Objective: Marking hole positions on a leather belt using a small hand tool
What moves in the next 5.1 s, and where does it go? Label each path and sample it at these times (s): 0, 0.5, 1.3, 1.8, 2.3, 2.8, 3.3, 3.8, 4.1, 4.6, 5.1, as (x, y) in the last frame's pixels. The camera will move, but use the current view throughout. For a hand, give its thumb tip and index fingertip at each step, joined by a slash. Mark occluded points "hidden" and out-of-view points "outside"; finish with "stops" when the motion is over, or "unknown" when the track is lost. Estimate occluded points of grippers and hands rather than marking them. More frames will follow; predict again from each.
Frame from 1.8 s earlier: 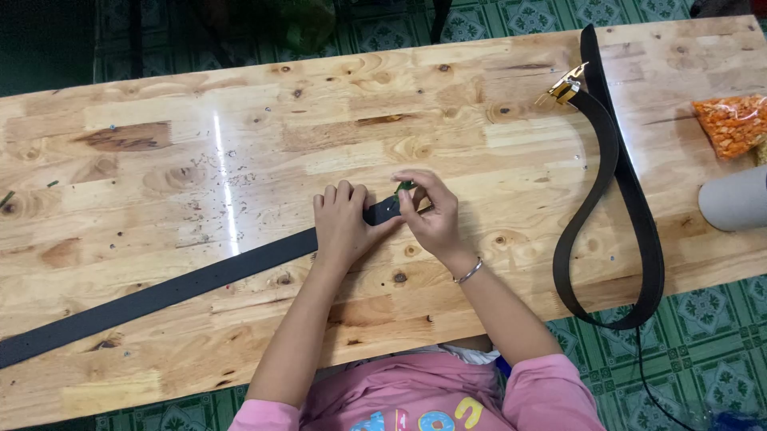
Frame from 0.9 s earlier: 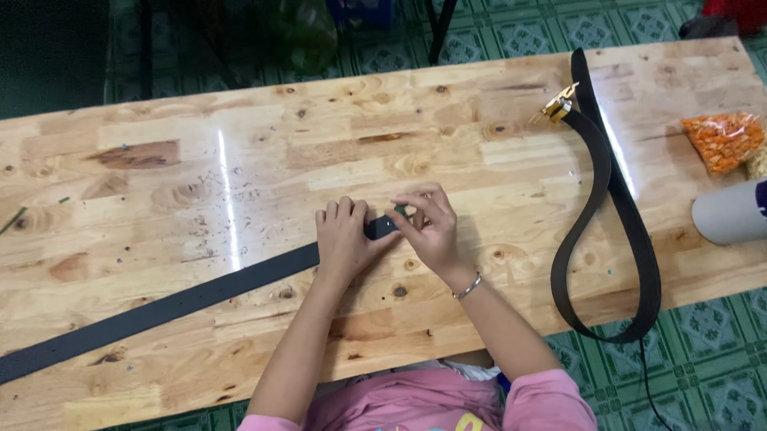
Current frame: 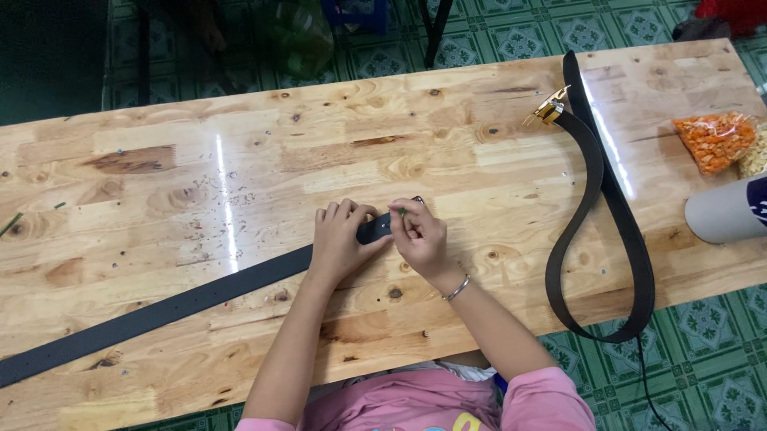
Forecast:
small green screwdriver: (401, 214) (394, 221) (385, 217) (395, 219) (389, 214) (382, 209) (386, 214) (387, 212) (385, 212) (392, 206) (385, 208)
left hand: (386, 241)/(375, 216) (387, 243)/(383, 213) (386, 248)/(389, 201) (385, 223)/(397, 203) (391, 222)/(389, 194) (403, 245)/(376, 196) (400, 244)/(371, 195) (400, 242)/(358, 190) (399, 245)/(359, 192) (397, 244)/(349, 189) (394, 242)/(358, 192)
right hand: (393, 211)/(390, 206) (388, 219)/(385, 214) (379, 216)/(379, 208) (378, 221)/(386, 212) (381, 214)/(383, 209) (377, 216)/(381, 205) (376, 221)/(379, 209) (374, 217)/(380, 206) stops

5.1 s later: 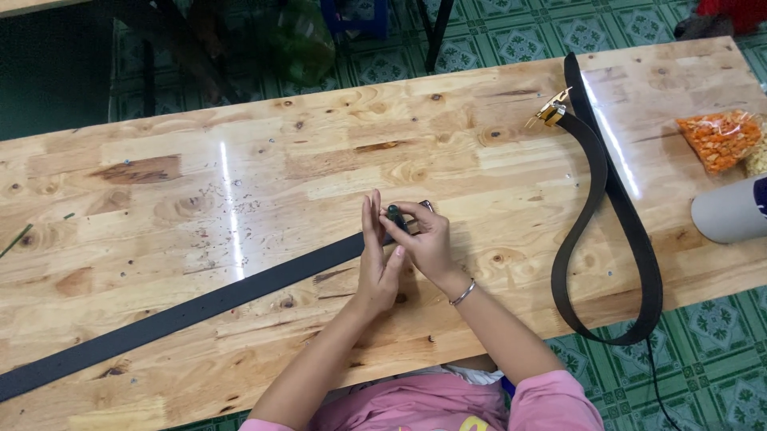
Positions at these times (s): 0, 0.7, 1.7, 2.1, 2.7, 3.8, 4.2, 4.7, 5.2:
small green screwdriver: (392, 213) (405, 212) (407, 207) (403, 215) (402, 216) (399, 221) (399, 215) (403, 204) (399, 206)
left hand: (402, 248)/(364, 198) (319, 201)/(326, 190) (336, 204)/(343, 199) (342, 203)/(352, 202) (393, 246)/(381, 225) (392, 241)/(387, 216) (393, 240)/(387, 217) (397, 242)/(385, 214) (398, 244)/(385, 221)
right hand: (379, 221)/(386, 207) (396, 213)/(401, 206) (394, 206)/(401, 199) (388, 213)/(395, 209) (393, 215)/(398, 207) (387, 220)/(393, 207) (387, 216)/(399, 201) (400, 206)/(399, 192) (400, 206)/(393, 189)

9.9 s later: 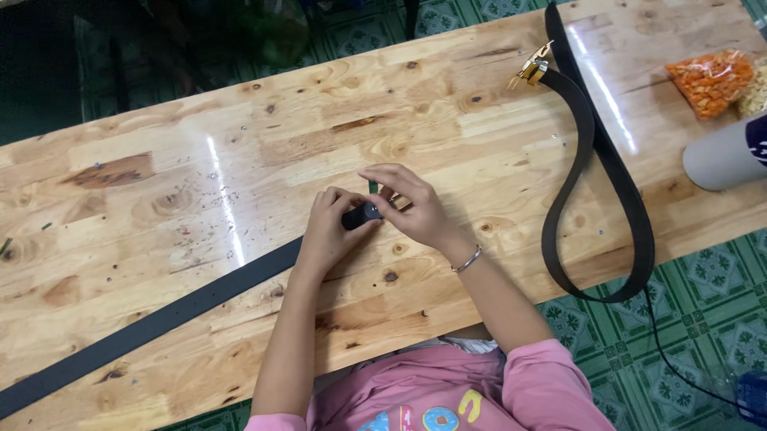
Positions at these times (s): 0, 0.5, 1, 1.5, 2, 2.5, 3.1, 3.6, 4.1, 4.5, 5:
left hand: (376, 224)/(367, 201) (379, 222)/(367, 203) (380, 223)/(367, 203) (377, 224)/(365, 202) (380, 223)/(365, 203) (380, 223)/(365, 203) (389, 221)/(327, 160) (381, 216)/(361, 194) (342, 190)/(338, 219) (378, 207)/(377, 183) (363, 193)/(362, 178)
right hand: (368, 195)/(359, 176) (376, 186)/(360, 167) (376, 188)/(367, 167) (382, 188)/(361, 162) (381, 187)/(362, 162) (366, 186)/(381, 175) (367, 194)/(393, 138) (367, 189)/(366, 170) (368, 196)/(377, 189) (365, 199)/(388, 194) (366, 200)/(353, 177)

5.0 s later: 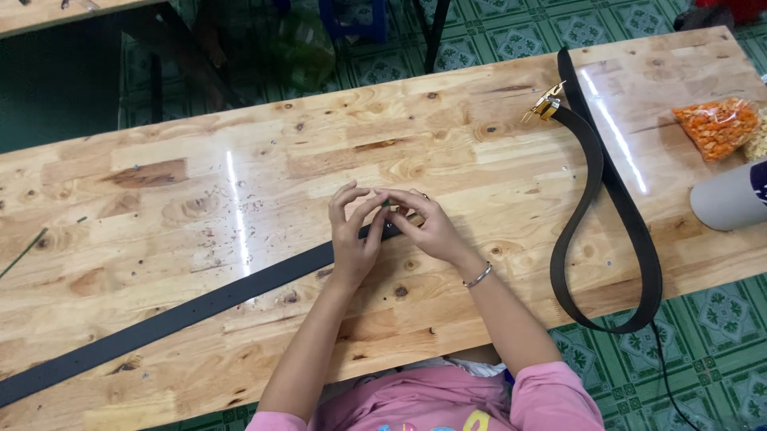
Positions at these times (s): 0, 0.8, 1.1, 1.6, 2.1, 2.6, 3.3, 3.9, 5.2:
small green screwdriver: (386, 204) (392, 206) (401, 200) (398, 197) (391, 205) (388, 207) (388, 204) (400, 200) (394, 203)
left hand: (384, 207)/(384, 193) (397, 238)/(385, 219) (397, 238)/(385, 218) (398, 239)/(385, 218) (394, 240)/(384, 218) (394, 238)/(383, 219) (393, 239)/(383, 218) (394, 238)/(383, 217) (402, 238)/(391, 217)
right hand: (385, 215)/(375, 193) (393, 205)/(386, 192) (398, 199)/(399, 187) (395, 195)/(389, 178) (389, 208)/(378, 189) (387, 210)/(373, 191) (388, 207)/(377, 188) (394, 204)/(388, 186) (389, 207)/(379, 190)

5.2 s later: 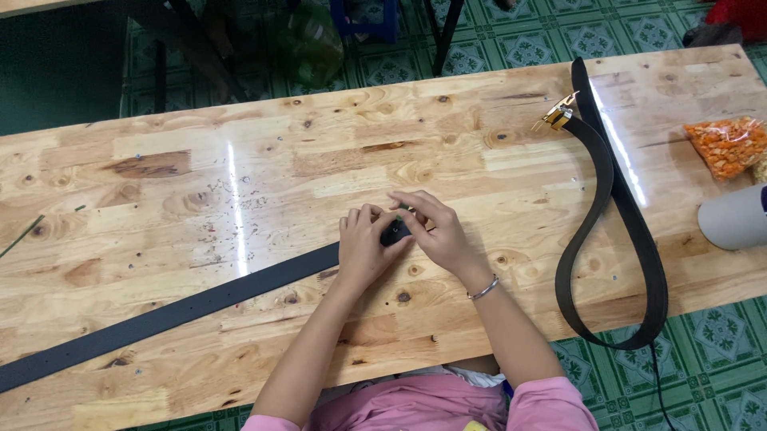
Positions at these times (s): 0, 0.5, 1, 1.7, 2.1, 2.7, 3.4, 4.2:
small green screwdriver: (403, 208) (405, 206) (414, 199) (410, 200) (415, 198) (402, 209) (404, 211) (408, 204)
left hand: (407, 243)/(397, 221) (375, 230)/(368, 198) (409, 259)/(397, 226) (379, 296)/(346, 271) (405, 366)/(349, 360) (406, 249)/(382, 201) (405, 243)/(386, 220) (405, 243)/(386, 219)
right hand: (397, 212)/(389, 194) (402, 214)/(396, 193) (410, 202)/(406, 184) (407, 202)/(403, 184) (412, 204)/(408, 186) (400, 211)/(391, 194) (399, 212)/(397, 200) (399, 209)/(395, 188)

